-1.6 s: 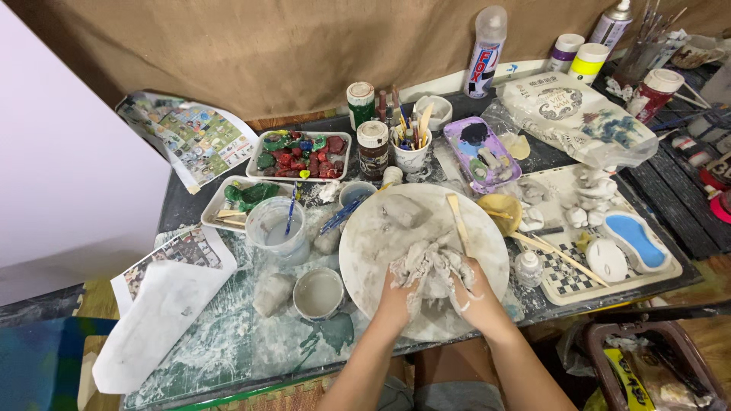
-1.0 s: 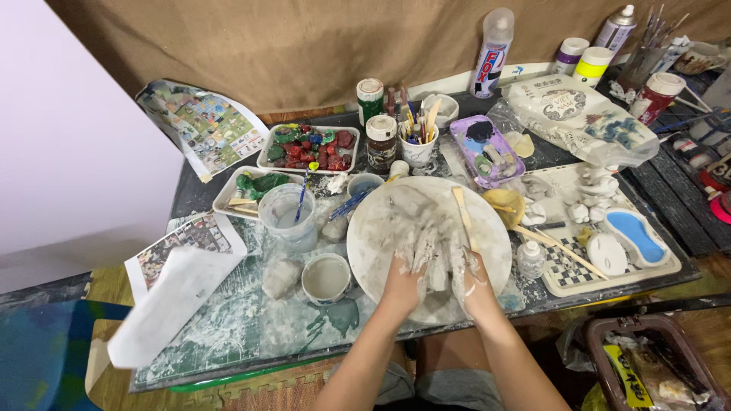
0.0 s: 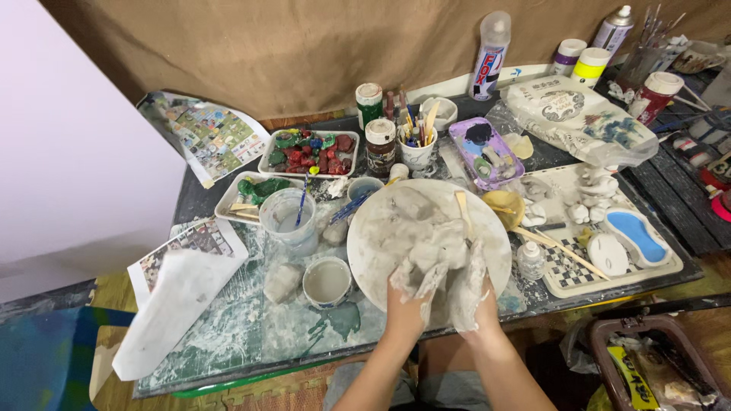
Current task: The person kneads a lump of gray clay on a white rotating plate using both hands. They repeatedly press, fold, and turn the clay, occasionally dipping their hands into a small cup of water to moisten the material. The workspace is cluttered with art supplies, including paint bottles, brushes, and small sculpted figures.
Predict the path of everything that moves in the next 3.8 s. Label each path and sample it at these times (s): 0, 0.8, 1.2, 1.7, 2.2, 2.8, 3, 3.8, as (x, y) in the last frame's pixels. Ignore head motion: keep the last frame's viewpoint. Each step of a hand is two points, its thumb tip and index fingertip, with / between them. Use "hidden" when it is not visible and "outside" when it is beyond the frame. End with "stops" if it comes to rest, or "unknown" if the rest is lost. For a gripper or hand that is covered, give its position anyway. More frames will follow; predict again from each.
large lump of gray clay: (441, 249) (434, 254) (438, 257) (436, 259) (436, 265) (432, 259) (433, 254) (423, 256)
left hand: (440, 281)/(434, 248) (432, 274)/(429, 258) (417, 277)/(409, 258) (413, 262)/(405, 242) (425, 255)/(414, 234) (422, 263)/(395, 247) (414, 259)/(401, 240) (420, 261)/(405, 236)
right hand: (475, 251)/(446, 244) (456, 253)/(455, 235) (463, 241)/(451, 230) (461, 240)/(435, 232) (463, 242)/(445, 246) (453, 245)/(417, 241) (463, 233)/(439, 226) (430, 251)/(424, 235)

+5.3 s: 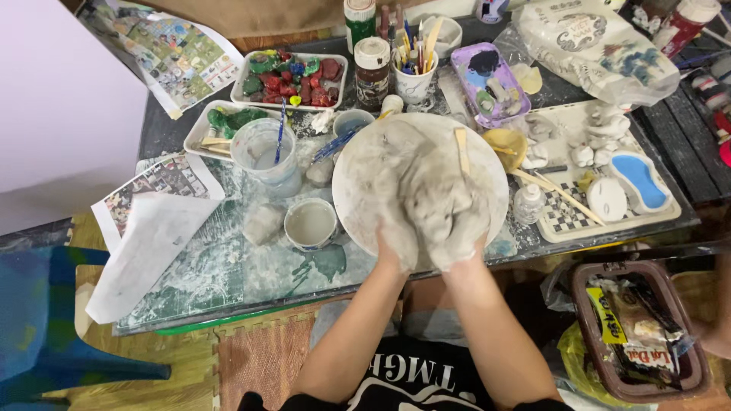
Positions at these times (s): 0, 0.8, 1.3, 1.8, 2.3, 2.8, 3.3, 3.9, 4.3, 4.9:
large lump of gray clay: (432, 205) (398, 205) (404, 204) (414, 211) (427, 208) (394, 206) (416, 207) (416, 218) (424, 213) (410, 225)
left hand: (394, 199)/(400, 174) (394, 216)/(388, 186) (392, 206)/(380, 187) (429, 217)/(419, 186) (433, 218)/(414, 180) (354, 176)/(388, 157) (426, 206)/(413, 172) (424, 207)/(405, 162) (385, 197)/(417, 190) (388, 190)/(414, 208)
right hand: (468, 181)/(441, 203) (398, 221)/(390, 196) (428, 190)/(407, 191) (426, 212)/(410, 194) (445, 183)/(429, 188) (396, 218)/(381, 199) (443, 189)/(425, 183) (433, 199)/(408, 193) (417, 215)/(411, 190) (396, 234)/(390, 199)

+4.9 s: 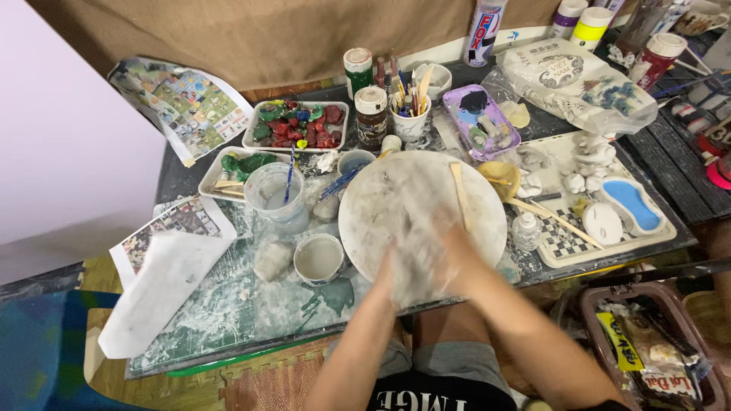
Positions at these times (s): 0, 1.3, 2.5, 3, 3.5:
large lump of gray clay: (418, 249) (416, 248) (417, 251) (401, 248) (401, 258)
left hand: (397, 216)/(422, 233) (403, 222)/(437, 232) (396, 219)/(422, 222) (391, 218)/(428, 218) (397, 225)/(428, 224)
right hand: (405, 257)/(399, 224) (408, 259)/(408, 225) (421, 259)/(414, 226) (411, 267)/(403, 221) (408, 273)/(408, 220)

